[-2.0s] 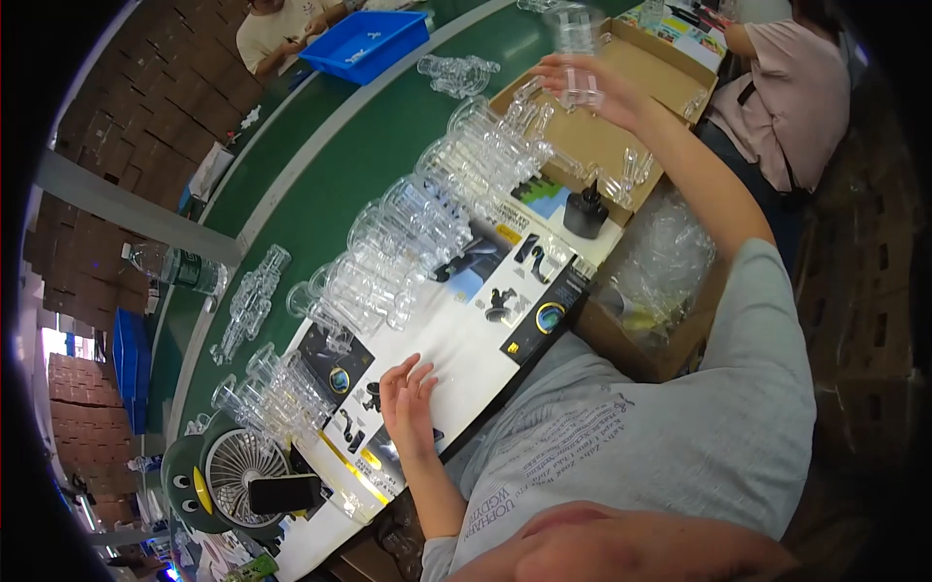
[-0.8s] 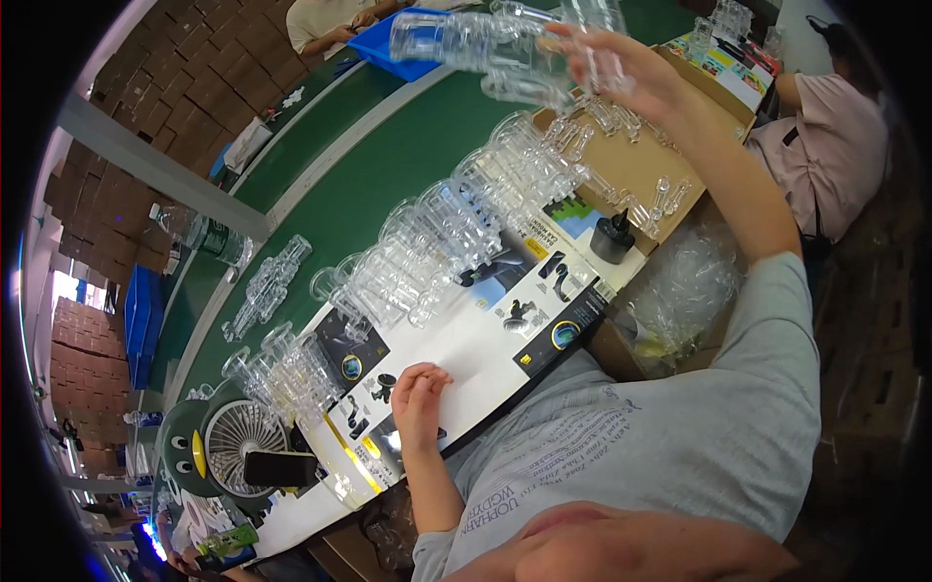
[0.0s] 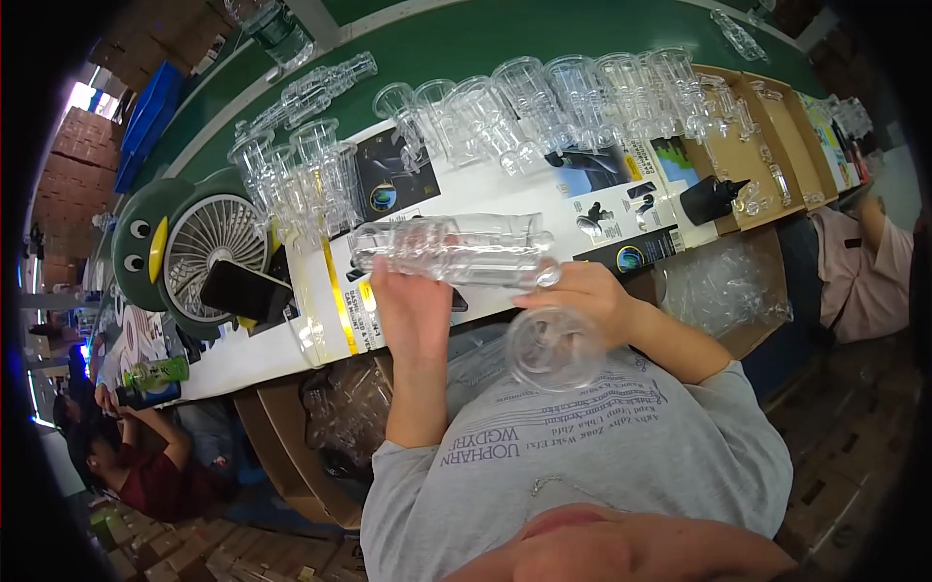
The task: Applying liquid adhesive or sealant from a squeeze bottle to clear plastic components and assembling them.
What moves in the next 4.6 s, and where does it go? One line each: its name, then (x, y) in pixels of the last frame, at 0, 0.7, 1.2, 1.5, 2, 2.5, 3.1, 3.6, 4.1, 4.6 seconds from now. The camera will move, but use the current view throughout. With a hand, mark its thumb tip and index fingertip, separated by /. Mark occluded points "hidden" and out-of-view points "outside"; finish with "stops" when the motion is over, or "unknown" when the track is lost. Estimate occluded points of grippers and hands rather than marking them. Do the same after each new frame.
clear plastic flared leg piece: (555, 346) (539, 346) (535, 352) (535, 353) (512, 358) (471, 387) (545, 272) (585, 184) (604, 64) (608, 8)
clear plastic figure body with arms: (454, 250) (392, 318) (393, 319) (394, 319) (397, 360) (392, 424) (422, 316) (468, 288) (394, 11) (506, 27)
left hand: (378, 255)/(399, 226) (276, 325)/(305, 251) (286, 325)/(318, 250) (289, 328)/(319, 249) (333, 445)/(292, 321) (364, 529)/(299, 440) (361, 433)/(313, 320) (490, 381)/(431, 274) (407, 262)/(370, 223) (452, 257)/(427, 223)
right hand: (548, 329)/(528, 294) (537, 363)/(517, 335) (535, 370)/(521, 344) (536, 377)/(521, 343) (528, 369)/(506, 320) (503, 391)/(479, 356) (588, 291)/(575, 247) (496, 320)/(448, 301) (453, 5)/outside (527, 29)/(483, 14)

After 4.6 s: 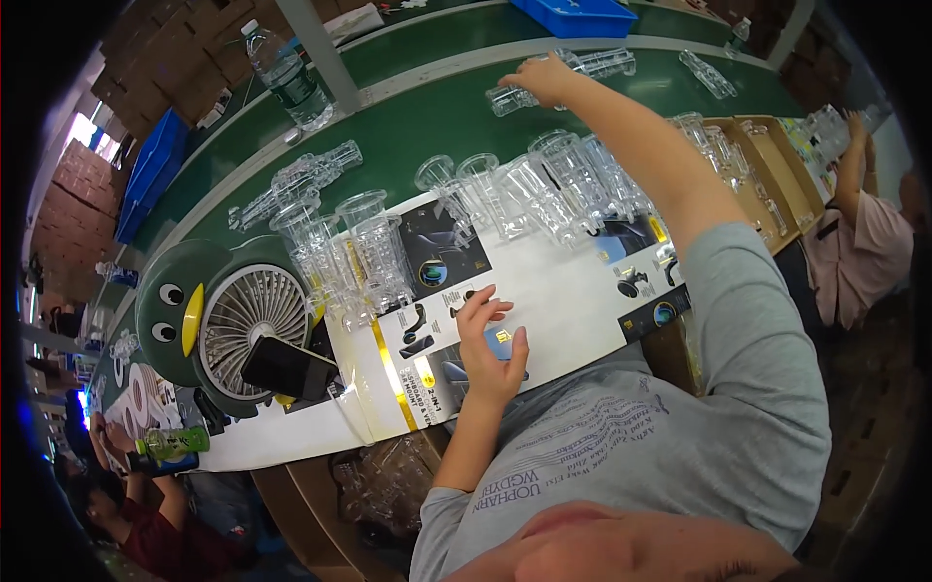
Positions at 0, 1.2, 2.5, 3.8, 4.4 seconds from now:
clear plastic flared leg piece: (604, 64) (543, 77) (543, 77) hidden hidden
clear plastic figure body with arms: (524, 93) (504, 92) (504, 92) hidden hidden
black squeeze bottle: (723, 247) (723, 247) (723, 247) (707, 283) (701, 288)
clear plastic flared leg piece: (571, 178) (565, 172) (480, 355) (490, 363) (490, 371)
left hand: (515, 328)/(494, 298) (524, 324)/(501, 291) (524, 369)/(513, 309) (556, 371)/(503, 328) (561, 365)/(508, 338)
right hand: (545, 95)/(503, 80) (551, 136)/(554, 125) (720, 279)/(678, 273) (776, 310)/(715, 256) (742, 304)/(711, 242)

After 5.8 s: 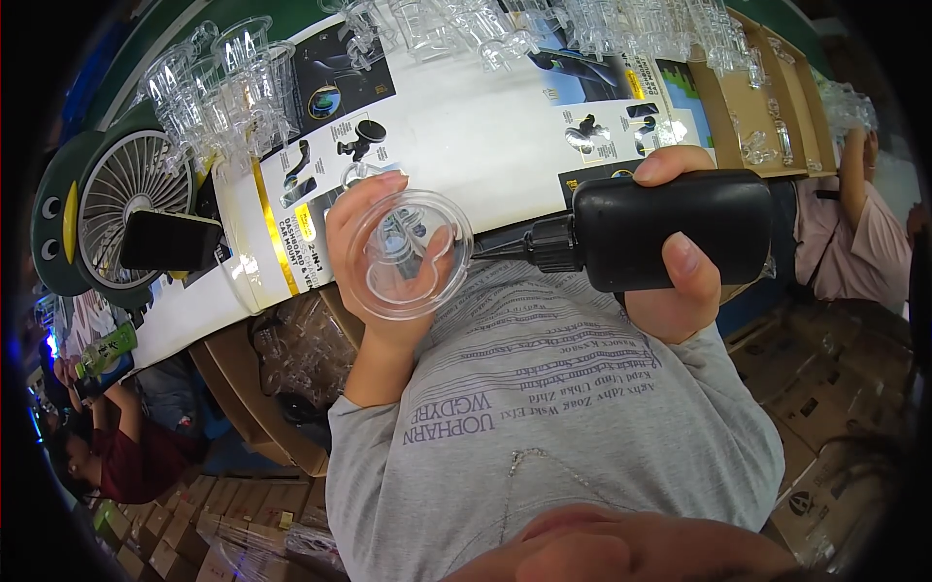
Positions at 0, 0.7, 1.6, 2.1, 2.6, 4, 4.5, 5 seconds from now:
black squeeze bottle: (658, 231) (669, 221) (680, 215) (678, 216) stops
clear plastic flared leg piece: (409, 252) (414, 259) (432, 270) (443, 283) (440, 284) (437, 287) (441, 289) (448, 293)
left hand: (449, 227)/(391, 188) (454, 231)/(400, 194) (473, 252)/(430, 210) (479, 274)/(452, 227) (467, 301)/(429, 233) (439, 309)/(404, 236) (429, 301)/(403, 232) (431, 307)/(420, 233)
right hand: (678, 246)/(647, 152) (689, 240)/(657, 138) (692, 230)/(679, 140) (689, 231)/(672, 138) (686, 232)/(668, 142) (687, 239)/(658, 149) (689, 243)/(656, 155) (690, 234)/(673, 144)

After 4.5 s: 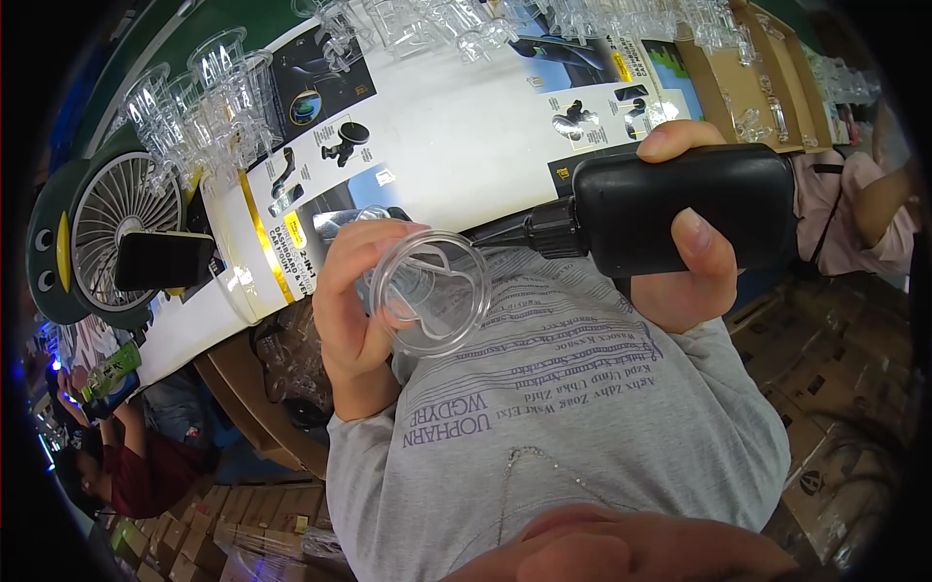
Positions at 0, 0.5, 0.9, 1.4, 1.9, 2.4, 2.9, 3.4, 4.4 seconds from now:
black squeeze bottle: (667, 211) (668, 207) (668, 204) (664, 206) (664, 212) (664, 216) (665, 226) (660, 232) (569, 135)
clear plastic flared leg piece: (430, 291) (437, 295) (440, 300) (447, 305) (454, 312) (466, 317) (475, 318) (481, 313) (431, 268)
left hand: (418, 304)/(387, 235) (420, 310)/(405, 235) (418, 308)/(419, 241) (418, 311)/(436, 248) (426, 315)/(448, 255) (436, 319)/(463, 260) (447, 315)/(476, 262) (458, 308)/(485, 264) (404, 264)/(428, 224)
right hand: (682, 230)/(643, 139) (683, 221)/(660, 126) (682, 224)/(633, 130) (676, 228)/(627, 130) (670, 235)/(620, 141) (676, 250)/(628, 147) (672, 259)/(628, 167) (676, 270)/(639, 173) (639, 142)/(539, 95)

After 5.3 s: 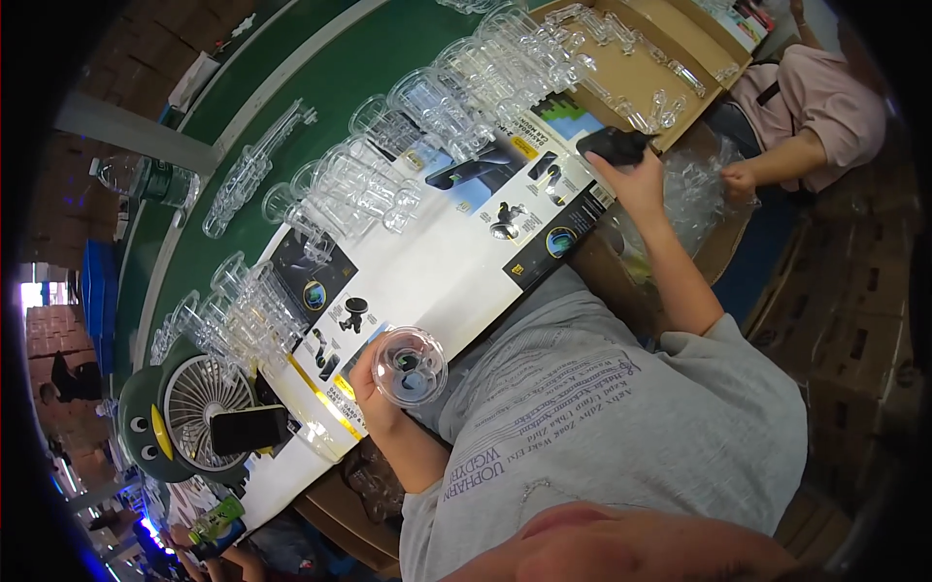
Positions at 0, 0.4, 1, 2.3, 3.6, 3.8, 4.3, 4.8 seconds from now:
black squeeze bottle: (615, 147) (605, 132) stops
clear plastic flared leg piece: (409, 365) (409, 358) (519, 320) hidden (477, 375) (474, 387) (483, 396) (483, 400)
clear plastic figure body with arms: (470, 4) (470, 4) (470, 4) outside (346, 417) (351, 425) (360, 433) (360, 437)
left hand: (391, 365)/(399, 335) (391, 358)/(392, 324) (490, 356)/(401, 299) (379, 293)/(372, 266) (272, 472)/(258, 416) (277, 483)/(261, 420) (283, 496)/(260, 424) (288, 499)/(262, 432)
right hand: (593, 155)/(610, 135) (598, 154)/(614, 130) (514, 349)/(487, 289) outside (518, 406)/(471, 368) (509, 417)/(463, 374) (515, 430)/(463, 390) (515, 433)/(459, 395)

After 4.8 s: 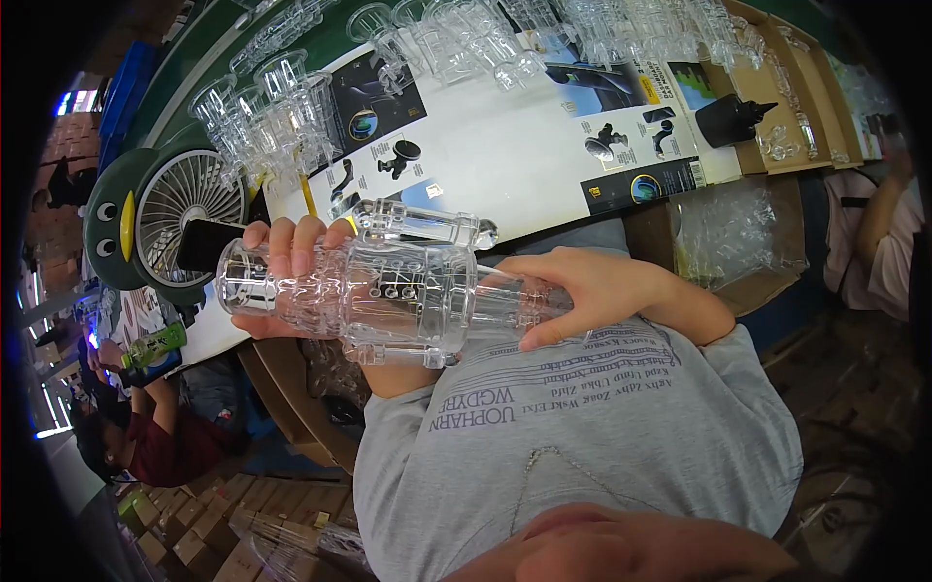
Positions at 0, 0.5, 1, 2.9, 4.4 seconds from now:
clear plastic flared leg piece: (513, 301) (515, 294) (546, 268) hidden outside
clear plastic figure body with arms: (354, 288) (354, 285) (335, 461) outside outside
left hand: (238, 336)/(242, 240) (245, 337)/(258, 235) (375, 535)/(304, 483) (344, 291)/(300, 251) (400, 189)/(381, 170)
right hand: (533, 353)/(485, 286) (530, 345)/(492, 273) (504, 319)/(491, 282) outside outside

